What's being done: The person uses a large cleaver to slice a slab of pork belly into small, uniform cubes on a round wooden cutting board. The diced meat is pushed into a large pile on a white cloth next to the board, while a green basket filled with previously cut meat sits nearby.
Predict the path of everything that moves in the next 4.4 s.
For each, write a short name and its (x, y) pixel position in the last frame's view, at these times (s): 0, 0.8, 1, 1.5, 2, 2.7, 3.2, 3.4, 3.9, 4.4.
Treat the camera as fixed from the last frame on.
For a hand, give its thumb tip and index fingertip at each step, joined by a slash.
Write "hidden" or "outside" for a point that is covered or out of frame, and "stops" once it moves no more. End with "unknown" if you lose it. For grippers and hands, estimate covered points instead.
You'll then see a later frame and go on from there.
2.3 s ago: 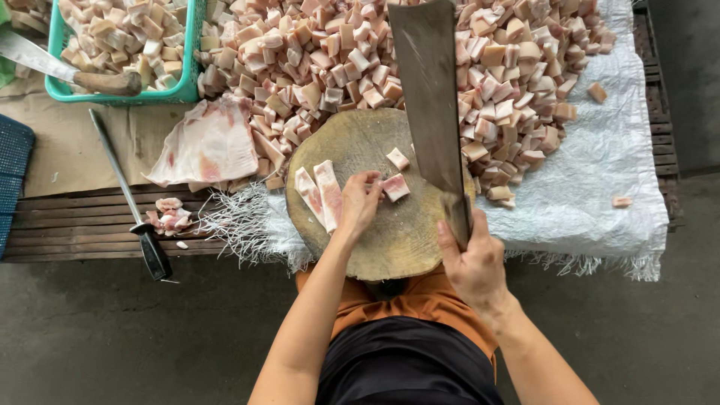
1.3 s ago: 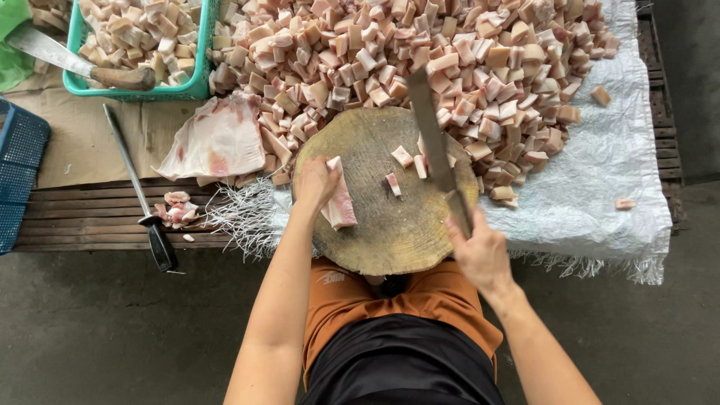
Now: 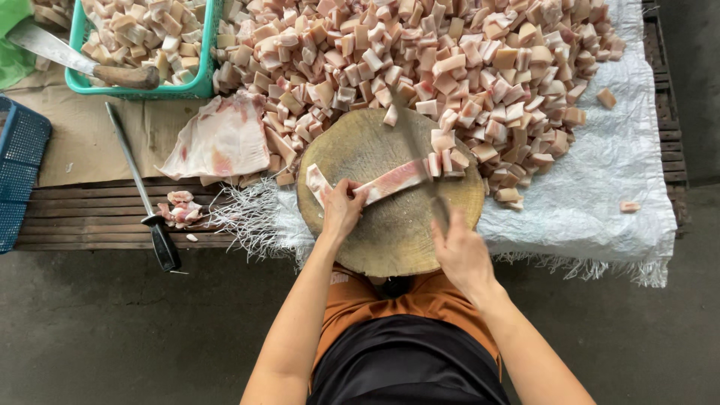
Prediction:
large cleaver with wooden handle: (416, 152) (418, 165) (441, 140) (417, 177) (401, 187) (396, 193) (427, 162) (465, 155) (409, 180) (434, 175)
long pork belly strip: (389, 182) (383, 183) (391, 186) (380, 195) (387, 195) (386, 200) (386, 193) (403, 186) hidden hidden
shorter pork belly strip: (319, 187) (319, 187) (319, 187) (319, 187) (319, 187) (319, 187) (319, 187) (319, 187) (319, 187) (358, 183)
left hand: (364, 189)/(358, 188) (369, 191)/(363, 189) (374, 191)/(371, 189) (372, 191)/(365, 188) (381, 191)/(377, 190) (375, 190)/(369, 185) (392, 194)/(382, 190) (407, 189)/(400, 178) (305, 152)/(305, 141) (357, 173)/(348, 157)
right hand: (435, 224)/(449, 212) (444, 236)/(454, 234) (460, 220)/(470, 210) (444, 234)/(456, 226) (421, 247)/(435, 241) (420, 250)/(435, 243) (446, 217)/(446, 219) (479, 205)/(473, 210) (440, 243)/(447, 237) (456, 237)/(467, 228)

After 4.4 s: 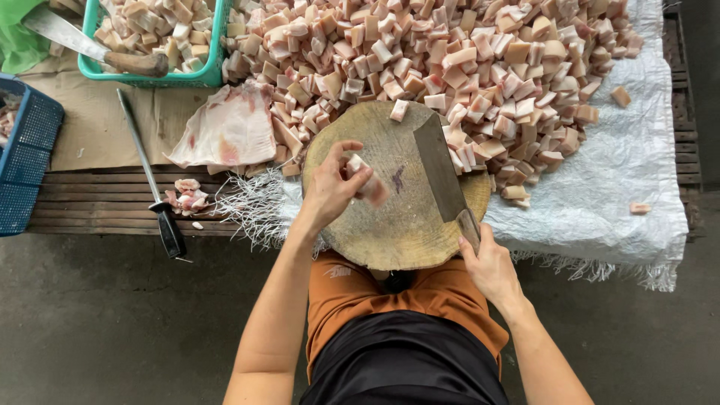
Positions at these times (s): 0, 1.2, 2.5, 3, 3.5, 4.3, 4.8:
large cleaver with wooden handle: (442, 177) (437, 123) (453, 114) (409, 138) (389, 189) (518, 171) (497, 174)
shorter pork belly strip: (367, 180) (386, 191) (390, 197) (386, 194) (383, 196) hidden hidden
left hand: (365, 172)/(356, 155) (372, 197)/(368, 191) (382, 197)/(378, 196) (381, 193)/(377, 192) (386, 200)/(379, 195) (470, 165)/(461, 122) (428, 59)/(469, 24)
right hand: (462, 239)/(473, 231) (452, 222)/(465, 214) (451, 234)/(463, 225) (439, 231)/(450, 224) (417, 242)/(431, 234) (504, 240)/(505, 248) (493, 237)/(494, 243)

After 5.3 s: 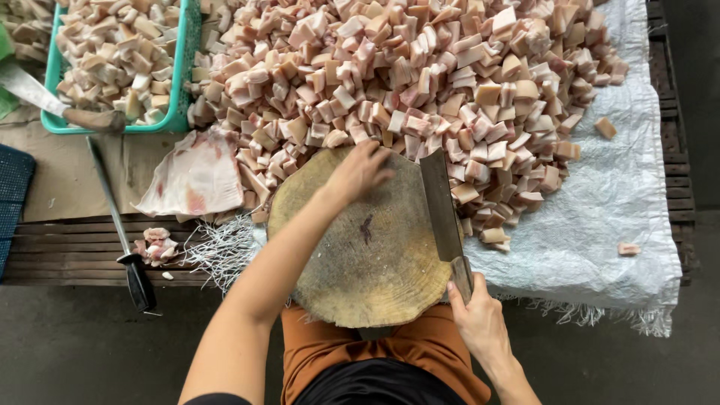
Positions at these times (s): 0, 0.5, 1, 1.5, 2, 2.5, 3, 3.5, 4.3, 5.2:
large cleaver with wooden handle: (444, 214) (443, 211) (441, 187) (417, 194) (425, 189) (434, 192) (438, 194) (407, 198) (377, 200) (343, 132)
flat slab of pork belly: (195, 177) (195, 177) (186, 178) (188, 174) (123, 184) (351, 229) (356, 228) (350, 232) (341, 234) (352, 231)
left hand: (394, 174)/(389, 145) (282, 111)/(288, 75) (236, 196)/(230, 191) (225, 172)/(226, 172) (90, 164)/(116, 155) (351, 261)/(346, 237) (339, 217)/(318, 198) (325, 226)/(304, 206) (327, 229)/(303, 210) (365, 194)/(361, 174)
right hand: (451, 284)/(463, 281) (451, 278)/(465, 275) (447, 260)/(457, 257) (426, 259)/(445, 247) (431, 254)/(447, 250) (438, 260)/(455, 251) (444, 258)/(456, 247) (427, 262)/(439, 247) (396, 249)/(414, 234) (366, 189)/(382, 178)

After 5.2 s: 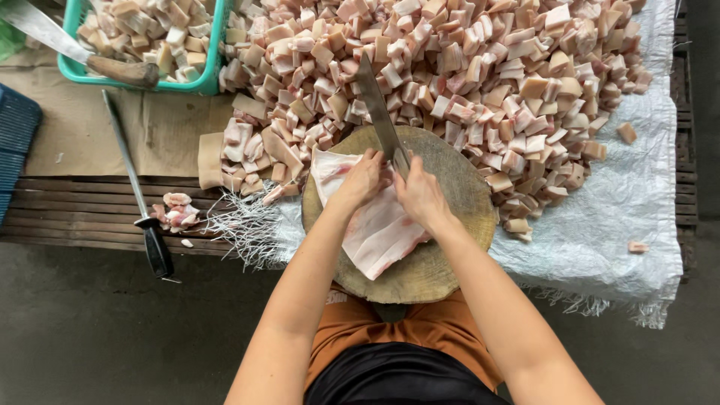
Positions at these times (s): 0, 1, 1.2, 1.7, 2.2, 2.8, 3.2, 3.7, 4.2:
large cleaver with wooden handle: (380, 115) (436, 208) (583, 159) (434, 180) (457, 206) (509, 209) (485, 231) (487, 230) (474, 239)
flat slab of pork belly: (374, 216) (380, 229) (379, 231) (364, 233) (363, 234) (349, 196) (345, 190) stops
curved ragged pork strip: hidden (439, 220) (439, 220) (439, 220) (439, 220) (439, 220) (439, 209) (437, 206) (434, 197)
left hand: (388, 180)/(385, 160) (368, 214)/(380, 201) (362, 217)/(377, 202) (338, 253)/(358, 246) (339, 244)/(352, 241) (361, 208)/(385, 187) (401, 238)/(410, 234) (427, 258)/(412, 235) (426, 235)/(423, 236)
right hand: (397, 174)/(412, 166) (459, 281)/(472, 266) (487, 284)/(499, 269) (441, 237)/(450, 235) (447, 290)/(464, 282) (496, 296)/(501, 293) (485, 301)/(494, 294) (483, 300)/(493, 295) (484, 321)/(492, 309)

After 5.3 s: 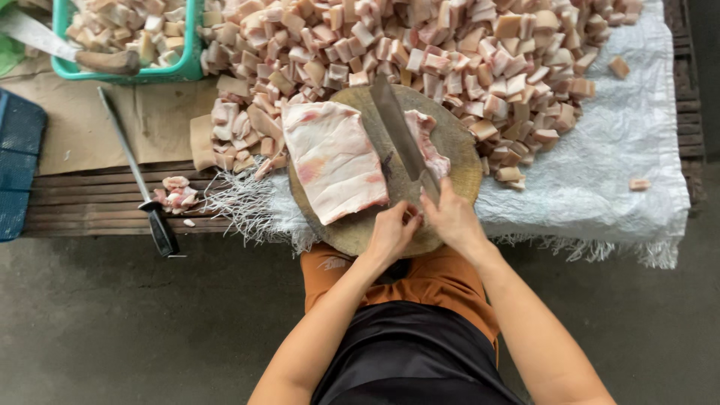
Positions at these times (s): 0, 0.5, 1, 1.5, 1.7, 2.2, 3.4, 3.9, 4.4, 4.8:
large cleaver with wooden handle: (399, 135) (465, 140) (481, 152) (490, 154) (497, 154) (528, 146) (434, 180) (423, 166) (410, 136) (408, 137)
curved ragged pork strip: (428, 146) (428, 146) (428, 146) (425, 165) (430, 165) (437, 143) (417, 158) stops
left hand: (420, 216)/(414, 213) (157, 195)/(157, 192) (297, 139)/(305, 116) (410, 146)/(404, 139) (420, 151)/(410, 147) (423, 165)/(424, 164) (409, 159)/(402, 153) (402, 161)/(397, 156) (397, 159)/(395, 156) (404, 174)/(403, 173)
right hand: (423, 192)/(437, 183) (466, 211)/(479, 209) (472, 218)/(484, 217) (476, 220)/(484, 223) (481, 220)/(487, 224) (512, 219)/(513, 227) (451, 244)/(463, 233) (435, 231)/(448, 229) (424, 198)/(440, 189) (421, 197)/(438, 189)

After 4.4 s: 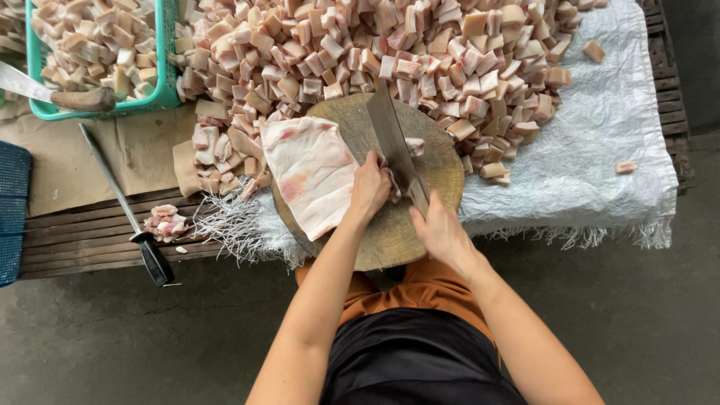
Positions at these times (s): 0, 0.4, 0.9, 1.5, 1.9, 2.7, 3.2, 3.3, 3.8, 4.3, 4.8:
large cleaver with wooden handle: (393, 144) (391, 145) (414, 121) (452, 138) (457, 138) (452, 145) (414, 155) (414, 136) (402, 155) (432, 95) (430, 148)
curved ragged pork strip: (398, 166) (399, 164) (399, 158) (399, 158) (399, 158) (391, 160) (389, 176) (389, 176) (378, 184) (389, 165) (378, 183)
small pink pork trimming: hidden hidden (324, 201) (148, 217) (154, 224) stops
left hand: (384, 166)/(382, 163) (392, 181)/(390, 180) (323, 193)/(329, 187) (144, 206)/(143, 202) (246, 156)/(241, 138) (403, 152)/(388, 146) (381, 174)/(374, 177) (382, 171)/(375, 174) (374, 174)/(366, 174) (376, 164)/(374, 162) (389, 167)/(383, 157)
right hand: (412, 206)/(429, 195) (409, 205)/(426, 194) (431, 196)/(439, 188) (455, 207)/(470, 206) (458, 208)/(472, 206) (459, 214)/(468, 208) (435, 222)/(447, 210) (439, 217)/(450, 206) (426, 218)/(443, 211) (451, 197)/(464, 184) (443, 214)/(455, 208)

